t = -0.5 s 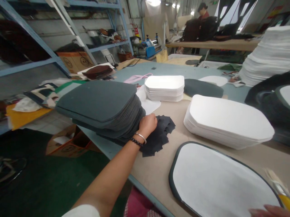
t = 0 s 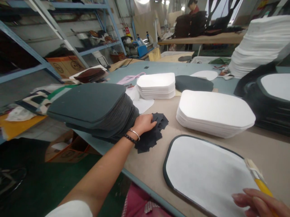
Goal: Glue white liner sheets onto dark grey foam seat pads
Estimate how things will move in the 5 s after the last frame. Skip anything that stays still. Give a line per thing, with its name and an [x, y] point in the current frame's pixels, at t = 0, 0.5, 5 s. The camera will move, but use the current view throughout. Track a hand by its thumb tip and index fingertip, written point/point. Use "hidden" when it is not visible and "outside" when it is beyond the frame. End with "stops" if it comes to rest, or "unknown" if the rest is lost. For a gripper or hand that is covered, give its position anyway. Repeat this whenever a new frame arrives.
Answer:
small dark fabric patch: hidden [173, 120] [207, 153]
left hand: [155, 122]/[152, 122] [166, 118]/[165, 121] [98, 109]/[101, 111]

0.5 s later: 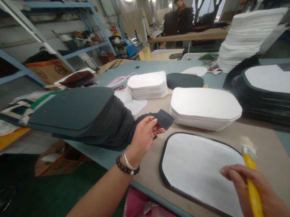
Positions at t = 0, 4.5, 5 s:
yellow-handled glue brush: [251, 172] hidden [112, 109]
small dark fabric patch: [164, 119] [197, 149] hidden
dark grey foam pad: [72, 108] [64, 106] [56, 112]
left hand: [157, 118]/[157, 121] [83, 115]/[87, 118] [94, 129]/[97, 122]

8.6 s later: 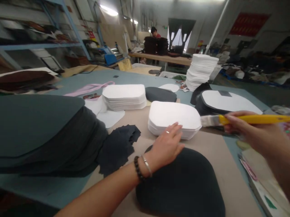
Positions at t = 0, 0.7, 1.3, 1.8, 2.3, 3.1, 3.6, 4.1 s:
yellow-handled glue brush: [240, 120] [161, 94] [180, 92] [203, 98] [185, 114] [208, 104] [254, 133] [222, 114]
left hand: [181, 144]/[182, 135] [187, 143]/[182, 130] [188, 144]/[183, 129] [187, 142]/[183, 129] [178, 105]/[174, 115] [176, 121]/[177, 122] [203, 113]/[199, 110] [199, 104]/[197, 105]
right hand: [231, 119]/[229, 118] [154, 95]/[157, 96] [176, 96]/[175, 95] [196, 101]/[199, 103] [178, 117]/[178, 119] [204, 100]/[205, 99] [240, 129]/[234, 126] [208, 121]/[208, 119]

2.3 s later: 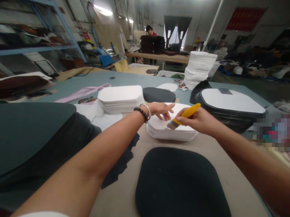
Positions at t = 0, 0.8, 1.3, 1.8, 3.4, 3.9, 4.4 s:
yellow-handled glue brush: [185, 116] [208, 103] [260, 135] [223, 114] [252, 165] [266, 171] [281, 178]
white liner sheet: [171, 119] [171, 119] [171, 119] [174, 116] [162, 154] [252, 183] [210, 164]
left hand: [177, 106]/[174, 117] [175, 123]/[177, 124] [203, 113]/[199, 109] [198, 104]/[196, 105] [156, 142]/[160, 131] [219, 129]/[224, 132] [170, 148]/[160, 145]
right hand: [178, 120]/[177, 121] [204, 100]/[205, 99] [244, 131]/[238, 127] [209, 122]/[209, 120] [230, 161]/[242, 159] unknown

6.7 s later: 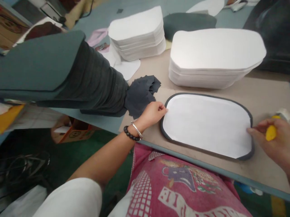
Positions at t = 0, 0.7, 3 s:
yellow-handled glue brush: [275, 128] [273, 126] [281, 131]
white liner sheet: [207, 125] [201, 121] [203, 126]
left hand: [168, 110]/[165, 114] [170, 110]/[165, 112] [163, 108]/[160, 110]
right hand: [248, 129]/[261, 127] [250, 127]/[257, 124] [244, 133]/[260, 133]

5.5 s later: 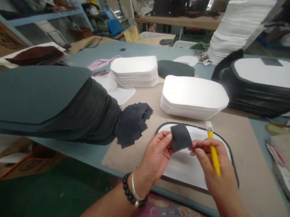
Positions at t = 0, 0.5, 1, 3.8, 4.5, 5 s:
yellow-handled glue brush: [213, 149] [225, 155] [213, 133] [272, 179] [250, 164] [256, 170]
small dark fabric patch: [181, 137] [199, 157] [195, 134] hidden hidden hidden
dark grey foam pad: [39, 93] [39, 93] [39, 93] [199, 168] [192, 157] [190, 152]
left hand: [175, 135]/[174, 136] [200, 150]/[191, 152] [188, 129]/[186, 132] [159, 152]/[162, 146] [158, 142]/[152, 149] [154, 133]/[154, 128]
right hand: [197, 148]/[202, 145] [207, 158]/[213, 155] [201, 136]/[203, 134] [247, 187]/[254, 183] [235, 168]/[239, 169] [239, 166]/[245, 168]

